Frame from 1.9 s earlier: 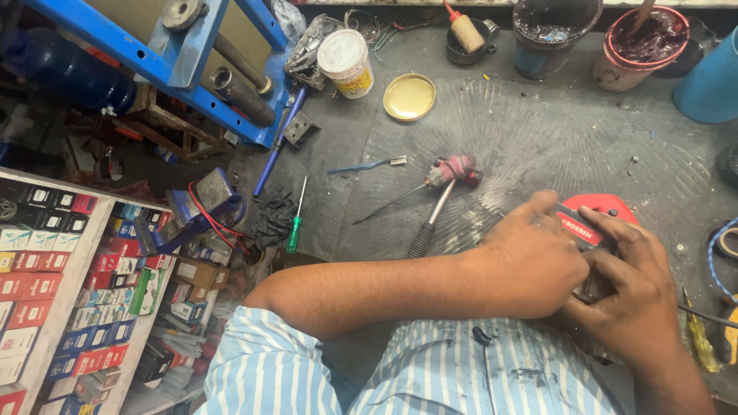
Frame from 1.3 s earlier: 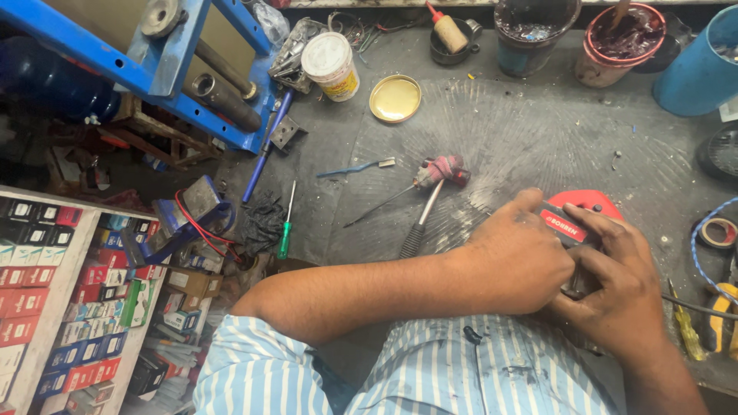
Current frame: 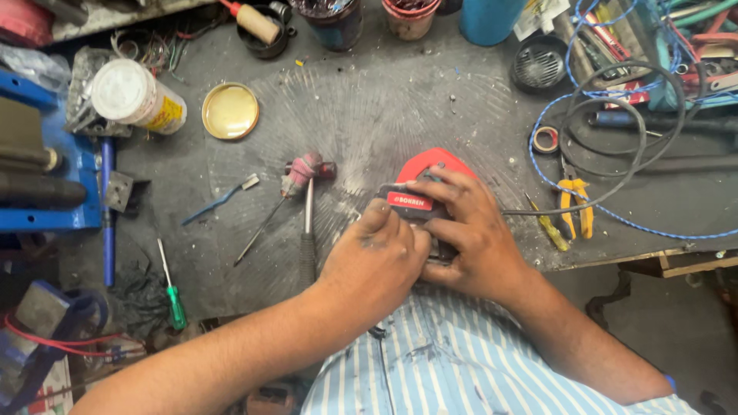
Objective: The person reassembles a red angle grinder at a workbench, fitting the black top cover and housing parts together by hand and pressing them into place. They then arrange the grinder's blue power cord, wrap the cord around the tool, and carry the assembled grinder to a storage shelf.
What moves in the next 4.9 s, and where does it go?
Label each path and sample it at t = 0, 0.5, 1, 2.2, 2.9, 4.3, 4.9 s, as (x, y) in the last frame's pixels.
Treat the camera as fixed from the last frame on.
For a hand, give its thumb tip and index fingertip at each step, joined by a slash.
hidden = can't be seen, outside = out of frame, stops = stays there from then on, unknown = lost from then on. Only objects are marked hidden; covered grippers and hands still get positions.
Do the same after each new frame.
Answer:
red angle grinder: (429, 205) (421, 217) (417, 216) (393, 250) (423, 242) (429, 244) (422, 234)
black power cord: (634, 161) (634, 161) (634, 161) (634, 161) (632, 258) (531, 271) (534, 211)
pink-handled screwdriver: (292, 184) (302, 170) (259, 152) (258, 172) stops
blue toothbrush: (221, 201) (212, 208) (201, 213) (221, 209) stops
left hand: (406, 257)/(399, 247) (312, 185)/(298, 155) (267, 164)/(249, 136) (305, 230)/(347, 211) (397, 273)/(385, 211) (393, 253)/(382, 213) (417, 343)/(417, 301)
right hand: (420, 262)/(423, 230) (412, 268)/(423, 217) (402, 264)/(426, 204) (389, 284)/(400, 293) (424, 308)/(422, 280) (548, 292)/(566, 280) (441, 337)/(436, 312)

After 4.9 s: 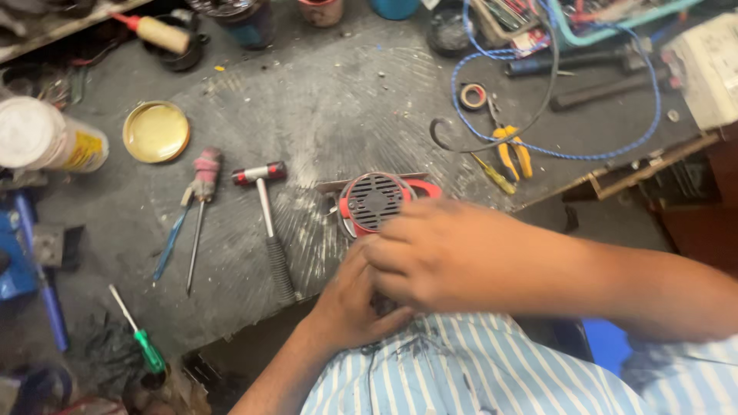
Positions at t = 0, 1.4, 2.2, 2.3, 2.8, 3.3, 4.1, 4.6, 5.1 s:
black power cord: (473, 148) (558, 167) (484, 243) (503, 226) (511, 238) (357, 158) (450, 195) (438, 227) (426, 194)
left hand: (402, 308)/(393, 268) (381, 253)/(345, 202) (432, 262)/(446, 241) (430, 257)/(437, 242) (436, 295)/(426, 283) (340, 241)/(318, 225) (361, 224)/(336, 181) (354, 206)/(344, 175) (337, 218)/(332, 216)
right hand: (421, 288)/(411, 268) (415, 232)/(414, 199) (505, 247)/(490, 227) (527, 212)/(511, 195) (610, 220)/(587, 195) (420, 178)/(406, 156) (474, 209)/(476, 197) (470, 261)/(470, 247) (492, 220)/(489, 202)

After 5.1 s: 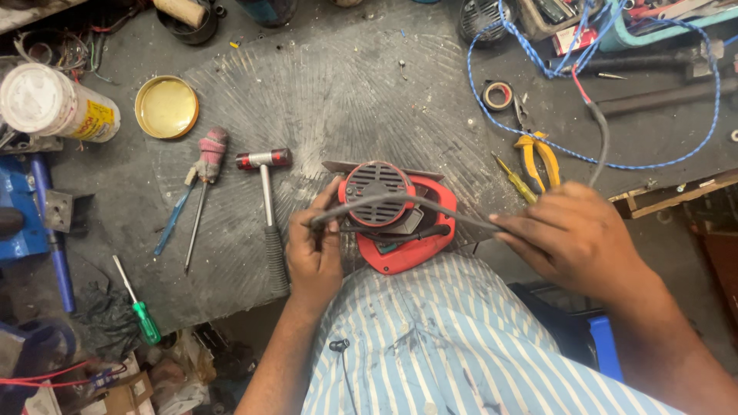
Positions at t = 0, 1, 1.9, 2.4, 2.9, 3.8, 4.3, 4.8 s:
black power cord: (427, 204) (426, 227) (450, 226) (387, 145) (293, 90) (291, 97) (288, 109) (237, 166)
left hand: (333, 217)/(328, 214) (363, 296)/(359, 266) (356, 228)/(337, 213) (340, 101)/(350, 84) (304, 223)/(324, 164) (336, 201)/(330, 162) (278, 188)/(241, 139) (257, 301)/(263, 278)
right hand: (500, 239)/(499, 219) (380, 173)/(331, 155) (513, 84)/(540, 35) (414, 244)/(432, 238) (405, 262)/(411, 245) (410, 181)/(404, 172) (418, 200)/(412, 175) (407, 231)/(412, 185)

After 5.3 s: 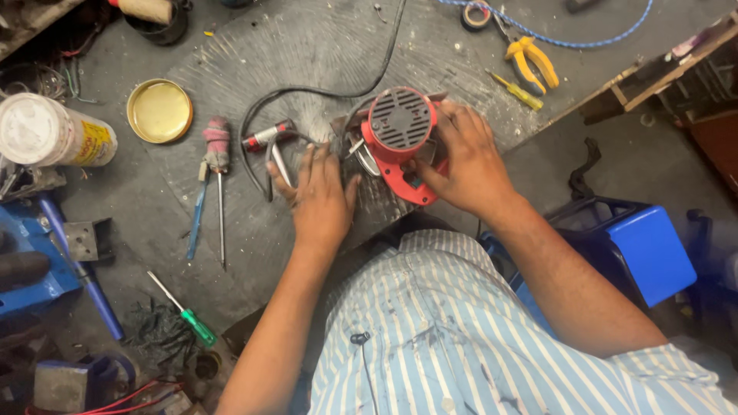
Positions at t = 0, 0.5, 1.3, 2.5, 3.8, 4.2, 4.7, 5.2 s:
red angle grinder: (399, 138) (395, 136) (415, 154) (400, 151) (428, 171) (404, 145) stops
black power cord: (265, 101) (273, 215) (472, 105) (364, 80) (441, 34) (373, 69) (384, 87) (284, 100)
left hand: (354, 176)/(331, 151) (321, 243)/(332, 200) (452, 73)/(454, 65) (318, 62)/(328, 51) (453, 127)/(451, 107) (328, 81)/(348, 67) (379, 165)/(362, 121) (279, 193)/(303, 166)
right hand: (418, 165)/(430, 111) (403, 172)/(429, 108) (431, 150)/(460, 128) (429, 161)/(434, 70) (427, 158)/(449, 111) (429, 163)/(425, 82) (412, 162)/(412, 84) (418, 166)/(416, 86)

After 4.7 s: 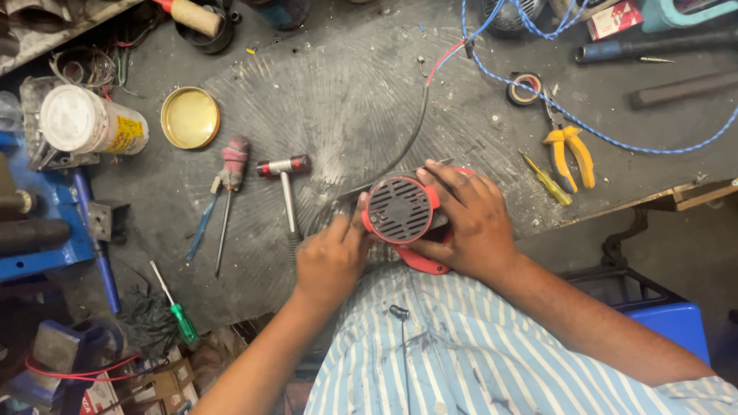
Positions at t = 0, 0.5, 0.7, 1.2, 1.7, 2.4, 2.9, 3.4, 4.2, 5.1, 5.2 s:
red angle grinder: (406, 217) (405, 221) (405, 217) (424, 256) (410, 222) (413, 219) (419, 217) (418, 216) (412, 219) (425, 214) (423, 221)
black power cord: (398, 159) (297, 159) (325, 186) (428, 157) (430, 177) (383, 145) (386, 144) (393, 152) (337, 214) (477, 243) (457, 268)
blue braided power cord: (600, 136) (600, 136) (600, 136) (600, 136) (600, 136) (600, 136) (570, 78) (539, 19) (487, 87) (468, 86) (473, 81)
left hand: (375, 233)/(365, 191) (273, 234)/(301, 216) (303, 293)/(329, 262) (460, 258)/(476, 237) (420, 163)/(431, 153) (373, 240)/(379, 173) (373, 239)/(382, 176) (375, 235)/(382, 172) (293, 247)/(314, 218) (354, 260)/(358, 243) (422, 218)/(416, 199)
right hand: (405, 245)/(421, 173) (410, 250)/(425, 176) (407, 249)/(442, 165) (416, 247)/(426, 197) (415, 253)/(441, 181) (439, 227)/(443, 165) unknown

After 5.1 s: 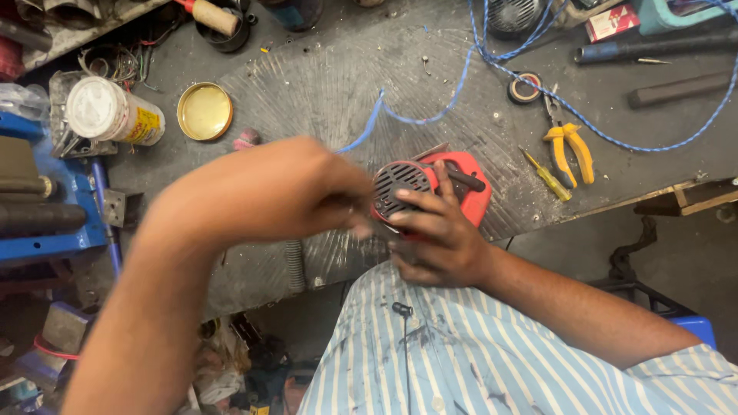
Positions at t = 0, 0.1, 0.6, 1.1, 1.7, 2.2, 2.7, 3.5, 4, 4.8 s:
red angle grinder: (424, 198) (422, 204) (412, 197) (409, 199) (416, 202) (419, 199) (424, 203) (412, 198) (427, 204) (423, 199)
black power cord: (461, 176) (445, 209) (427, 154) (420, 153) (435, 215) (435, 215) (435, 215) hidden hidden hidden
blue braided power cord: (467, 75) (472, 71) (475, 83) (474, 82) (463, 85) (455, 86) (395, 86) (388, 125) (383, 158) (360, 168)
left hand: (353, 228)/(357, 214) (419, 190)/(414, 173) (399, 149)/(397, 141) (386, 232)/(374, 165) (322, 249)/(325, 229) (405, 279)/(402, 269) (291, 183)/(299, 180) (327, 206)/(320, 202) (330, 278)/(317, 270) (310, 213)/(305, 204)
right hand: (396, 256)/(400, 245) (403, 237)/(423, 200) (417, 237)/(430, 161) (414, 233)/(427, 158) (416, 236)/(431, 165) (410, 249)/(417, 224) (413, 258)/(423, 247) (440, 202)/(449, 187) (445, 209)/(448, 188) (411, 254)/(409, 249)

